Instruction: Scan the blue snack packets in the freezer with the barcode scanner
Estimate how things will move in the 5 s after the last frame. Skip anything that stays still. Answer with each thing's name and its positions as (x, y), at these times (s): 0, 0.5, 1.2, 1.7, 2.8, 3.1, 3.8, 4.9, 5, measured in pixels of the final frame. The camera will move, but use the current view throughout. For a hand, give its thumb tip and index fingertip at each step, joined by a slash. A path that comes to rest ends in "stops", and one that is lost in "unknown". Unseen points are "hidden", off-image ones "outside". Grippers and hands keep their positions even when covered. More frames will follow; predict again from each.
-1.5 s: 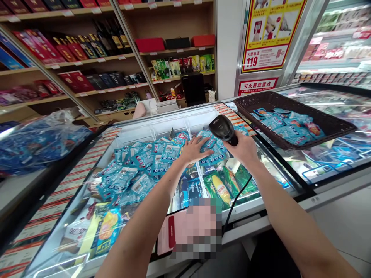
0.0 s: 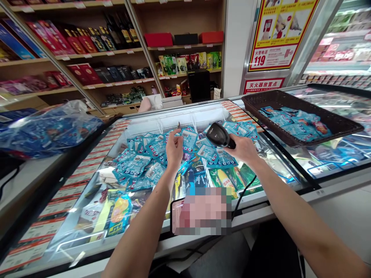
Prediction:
black barcode scanner: (219, 135) (209, 134) (204, 142) (204, 143) (216, 133) (216, 133) (212, 137) (207, 144) (207, 144)
blue snack packet: (188, 140) (178, 138) (183, 140) (183, 140) (171, 145) (171, 145) hidden hidden hidden
blue snack packet: (207, 151) (207, 151) (207, 151) (207, 151) (207, 151) (205, 152) (189, 142) (190, 139) (190, 139)
left hand: (183, 137)/(181, 132) (180, 143)/(171, 129) (185, 144)/(185, 133) (186, 145)/(186, 133) (187, 149)/(188, 149) (204, 153)/(194, 153) (187, 141)/(184, 135) (188, 144)/(185, 133) (188, 144)/(186, 133)
right hand: (224, 147)/(228, 139) (218, 145)/(219, 136) (213, 152)/(213, 143) (213, 152)/(213, 144) (221, 143)/(224, 137) (221, 143)/(225, 138) (219, 147)/(221, 140) (215, 153)/(215, 144) (215, 153)/(215, 144)

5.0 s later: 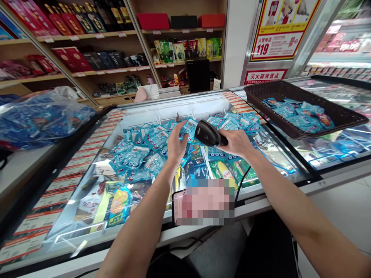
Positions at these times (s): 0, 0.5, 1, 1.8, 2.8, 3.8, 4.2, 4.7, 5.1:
black barcode scanner: (209, 134) (209, 134) (213, 129) (218, 124) (214, 128) (211, 132) (211, 132) (219, 122) (220, 122)
blue snack packet: (190, 129) (190, 129) (182, 126) (169, 129) (169, 129) (169, 129) (169, 129) hidden hidden
blue snack packet: hidden hidden (204, 138) (204, 138) (194, 126) (193, 126) (193, 127) (176, 126) (173, 129)
left hand: (188, 135)/(186, 123) (188, 135)/(187, 123) (180, 133)/(176, 119) (186, 141)/(190, 139) (189, 134)/(186, 129) (187, 133)/(186, 128) (188, 133)/(186, 129) (170, 129)/(169, 124) (184, 135)/(183, 126)
right hand: (217, 144)/(217, 135) (217, 144)/(217, 135) (220, 139)/(221, 131) (223, 135)/(227, 128) (221, 139)/(223, 130) (219, 142)/(219, 133) (219, 142)/(219, 134) (225, 134)/(228, 127) (225, 134)/(229, 127)

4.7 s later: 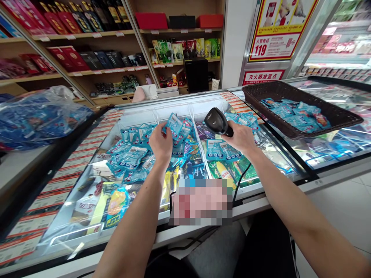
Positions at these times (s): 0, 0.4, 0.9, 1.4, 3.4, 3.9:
black barcode scanner: (217, 122) (218, 122) (220, 120) (222, 118) (211, 131) (211, 132)
blue snack packet: (215, 149) (215, 149) (215, 149) (216, 149) (189, 128) (189, 129)
left hand: (168, 129)/(167, 124) (183, 135)/(181, 126) (186, 139)/(191, 133) (220, 163)/(228, 156) (188, 133)/(184, 126) (188, 133)/(185, 127)
right hand: (223, 134)/(226, 127) (223, 134)/(227, 127) (224, 132)/(229, 125) (227, 129)/(231, 124) (219, 142)/(219, 132) (219, 143)/(218, 134)

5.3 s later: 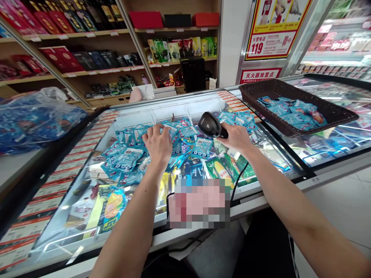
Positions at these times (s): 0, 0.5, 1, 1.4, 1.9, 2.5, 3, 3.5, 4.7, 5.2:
black barcode scanner: (212, 126) (212, 125) (212, 124) (208, 130) (207, 134) (207, 134) (209, 131) (216, 122) (229, 122) (230, 120)
blue snack packet: (202, 147) (204, 145) (193, 134) (191, 135) (189, 134) (188, 133) (189, 132) (189, 132) hidden hidden
left hand: (170, 134)/(172, 129) (204, 148)/(193, 145) (193, 138)/(188, 130) (191, 139)/(186, 131) (190, 139)/(186, 131) (189, 139)/(185, 131) (189, 138)/(185, 131) (192, 141)/(195, 132) (188, 135)/(187, 132) (200, 131)/(198, 124)
right hand: (218, 136)/(220, 129) (218, 136)/(221, 128) (218, 135)/(221, 129) (217, 140)/(216, 131) (217, 143)/(216, 135) (217, 145)/(217, 137) (218, 141)/(218, 134) (222, 133)/(226, 127) (233, 133)/(237, 127) (234, 133)/(238, 126)

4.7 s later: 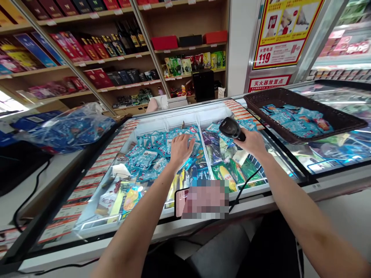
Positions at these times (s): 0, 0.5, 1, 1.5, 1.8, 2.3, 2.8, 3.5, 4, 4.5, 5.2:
black barcode scanner: (231, 129) (232, 128) (236, 123) (232, 126) (228, 131) (226, 133) (213, 144) (209, 149) (210, 148) (220, 139) (231, 132)
blue snack packet: hidden hidden (228, 133) (222, 139) (214, 137) (204, 134) (191, 133) (190, 135) (192, 135) (191, 135) (192, 132)
left hand: (194, 141)/(194, 138) (204, 137)/(203, 130) (222, 128)/(215, 119) (225, 144)/(223, 134) (216, 140)/(218, 133) (202, 133)/(200, 132) (192, 138)/(187, 138) (190, 138)/(185, 140) (191, 138)/(185, 140) (192, 138)/(189, 139) (201, 146)/(204, 138)
right hand: (234, 139)/(238, 134) (235, 139)/(239, 133) (238, 132)/(243, 129) (236, 135)/(240, 132) (233, 141)/(236, 136) (232, 143)/(234, 138) (223, 152)/(223, 145) (219, 157)/(219, 149) (219, 156)/(220, 149) (225, 149)/(228, 143) (234, 141)/(238, 136)

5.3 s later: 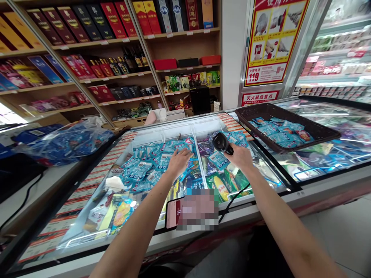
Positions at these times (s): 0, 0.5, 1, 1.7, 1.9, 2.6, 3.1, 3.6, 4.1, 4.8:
black barcode scanner: (221, 143) (223, 141) (218, 146) (203, 157) (203, 157) (201, 158) (200, 159) (209, 151) (218, 145) (223, 140)
blue snack packet: (218, 160) (217, 159) (191, 148) (188, 147) (187, 147) (191, 148) (191, 148) (189, 148) (185, 146) (185, 146)
left hand: (189, 159)/(196, 155) (220, 162)/(211, 155) (194, 154)/(188, 143) (186, 150)/(181, 142) (185, 150)/(181, 141) (188, 152)/(186, 146) (188, 153)/(186, 145) (188, 152)/(185, 144) (200, 161)/(204, 155) (183, 161)/(191, 157)
right hand: (225, 152)/(229, 147) (226, 151)/(231, 146) (223, 156)/(226, 151) (211, 165)/(212, 157) (211, 166)/(212, 158) (209, 166)/(208, 157) (208, 167)/(209, 159) (215, 161)/(217, 153) (223, 155)/(225, 148) (227, 151)/(231, 144)

